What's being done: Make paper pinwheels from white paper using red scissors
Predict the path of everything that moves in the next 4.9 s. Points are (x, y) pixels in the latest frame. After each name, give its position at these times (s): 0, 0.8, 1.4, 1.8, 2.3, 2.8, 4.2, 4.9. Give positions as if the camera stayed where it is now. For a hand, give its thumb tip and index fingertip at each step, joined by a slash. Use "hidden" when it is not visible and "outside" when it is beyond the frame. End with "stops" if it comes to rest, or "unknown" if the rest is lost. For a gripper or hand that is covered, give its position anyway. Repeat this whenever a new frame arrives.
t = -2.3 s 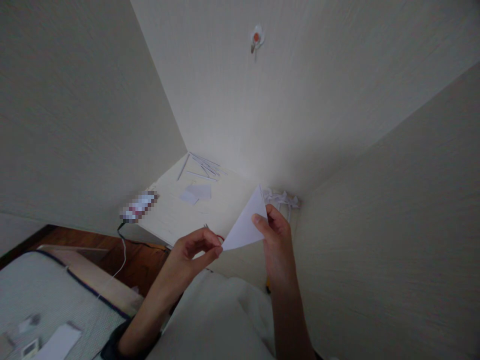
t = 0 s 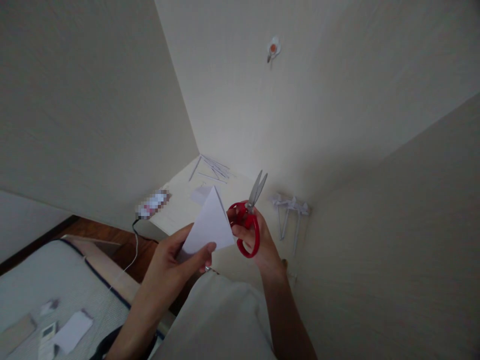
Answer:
folded white paper triangle: (211, 224) (217, 224) (185, 223) (186, 203) hidden hidden (252, 204) (249, 202)
red-handled scissors: (248, 213) (258, 221) (253, 226) (245, 240) (250, 247) (259, 243) (292, 225) (291, 228)
left hand: (216, 243)/(210, 249) (213, 241)/(205, 229) (207, 239)/(201, 235) (209, 217)/(208, 242) unknown
right hand: (224, 227)/(233, 213) (230, 231)/(247, 222) (232, 232)/(242, 234) (248, 254)/(229, 239) (246, 271)/(226, 252) (255, 261)/(238, 255) (264, 224)/(262, 240) (259, 226)/(258, 240)

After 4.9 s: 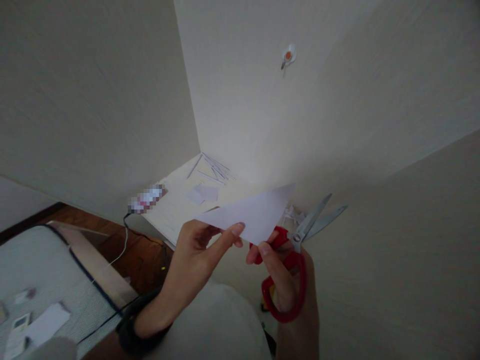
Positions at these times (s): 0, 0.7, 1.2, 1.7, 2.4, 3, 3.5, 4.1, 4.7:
folded white paper triangle: (251, 214) (255, 218) (233, 237) (227, 242) (229, 257) (230, 260) (223, 257) (221, 270) (221, 266)
red-handled scissors: (294, 247) (292, 246) (274, 257) (298, 249) (291, 258) (292, 259) (284, 259) stops
left hand: (242, 225)/(241, 242) (212, 212)/(220, 226) (227, 247)/(227, 242) (238, 250)/(238, 237) (235, 246)/(232, 246) (237, 246)/(234, 248) (229, 235)/(225, 227) (207, 243)/(203, 240) (223, 248)/(220, 241)
right hand: (260, 241)/(258, 255) (260, 242)/(264, 251) (246, 262)/(251, 266) (265, 244)/(261, 251) (255, 253)/(254, 258) (255, 256)/(258, 264) (251, 254)/(255, 263) (251, 258)/(252, 265) (251, 258)/(252, 266)

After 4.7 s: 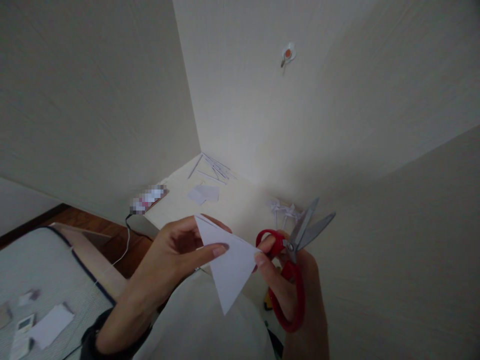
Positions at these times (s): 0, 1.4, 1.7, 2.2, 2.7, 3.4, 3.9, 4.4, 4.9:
folded white paper triangle: (227, 261) (221, 256) (220, 253) (223, 253) (225, 255) (230, 252) (222, 260) (248, 228) (224, 224)
red-handled scissors: (290, 252) (284, 255) (285, 252) (290, 250) (294, 253) (298, 250) (286, 251) (316, 248) (280, 249)
left hand: (228, 244)/(225, 236) (241, 245)/(230, 249) (245, 246)/(236, 250) (234, 236)/(233, 235) (228, 239)/(226, 237) (203, 216)/(212, 213) (201, 218)/(207, 231) (241, 301)/(247, 266) (237, 239)/(232, 254)
right hand: (256, 253)/(258, 261) (252, 252)/(253, 261) (251, 247)/(255, 248) (253, 247)/(259, 252) (252, 251)/(262, 253) (261, 247)/(272, 252) (250, 250)/(262, 256) (273, 232)/(284, 244) (244, 238)/(256, 246)

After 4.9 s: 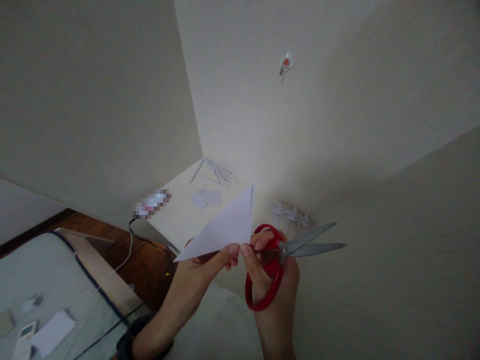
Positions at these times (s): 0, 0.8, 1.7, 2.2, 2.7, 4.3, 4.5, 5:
folded white paper triangle: (225, 229) (196, 227) (197, 227) (194, 233) hidden (194, 235) (196, 233) (204, 227)
red-handled scissors: (280, 254) (236, 273) (236, 270) (235, 268) (236, 265) (235, 267) (236, 267) (245, 261)
left hand: (238, 244)/(233, 259) (214, 239)/(216, 277) (215, 238)/(212, 258) (220, 238)/(214, 251) unknown
right hand: (244, 243)/(256, 251) (228, 298)/(214, 286) (224, 286)/(229, 294) (218, 280)/(229, 289) (224, 281)/(230, 291) (222, 287)/(218, 290) (222, 285)/(226, 289) (223, 274)/(241, 283)

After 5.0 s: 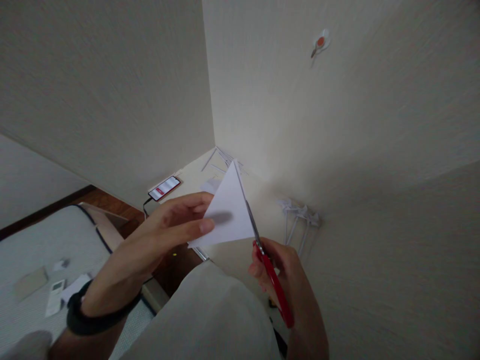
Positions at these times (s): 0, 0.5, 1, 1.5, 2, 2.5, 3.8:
folded white paper triangle: (227, 214) (232, 209) (231, 207) (231, 206) (232, 206) (232, 205) (238, 214)
left hand: (224, 220)/(230, 214) (252, 217)/(247, 208) (253, 216)/(238, 194) (253, 212)/(244, 191) (251, 213)/(248, 188) (254, 213)/(244, 196) (257, 216)/(254, 216)

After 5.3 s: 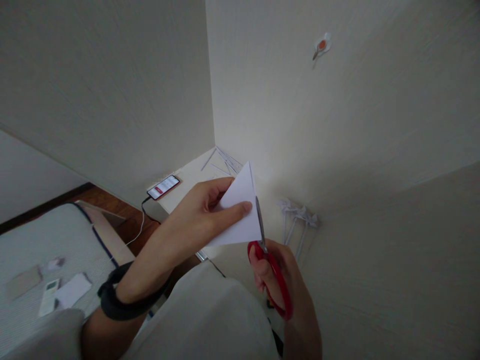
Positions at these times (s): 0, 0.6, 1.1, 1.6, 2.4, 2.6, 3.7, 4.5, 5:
folded white paper triangle: (238, 212) (238, 212) (237, 214) (239, 217) (241, 219) (241, 221) (243, 228) stops
left hand: (256, 208)/(261, 203) (255, 204)/(251, 212) (255, 205)/(250, 211) (257, 212)/(249, 218) (256, 207)/(252, 219) (256, 208)/(257, 218) (261, 213)/(259, 222) (255, 208)/(252, 226) (258, 207)/(250, 227)
right hand: (243, 254)/(253, 272) (239, 250)/(249, 267) (243, 258)/(253, 275) (245, 254)/(248, 269) (251, 260)/(249, 273) (251, 262)/(249, 277) (255, 262)/(249, 276) (250, 262)/(248, 275) (250, 263)/(252, 279)

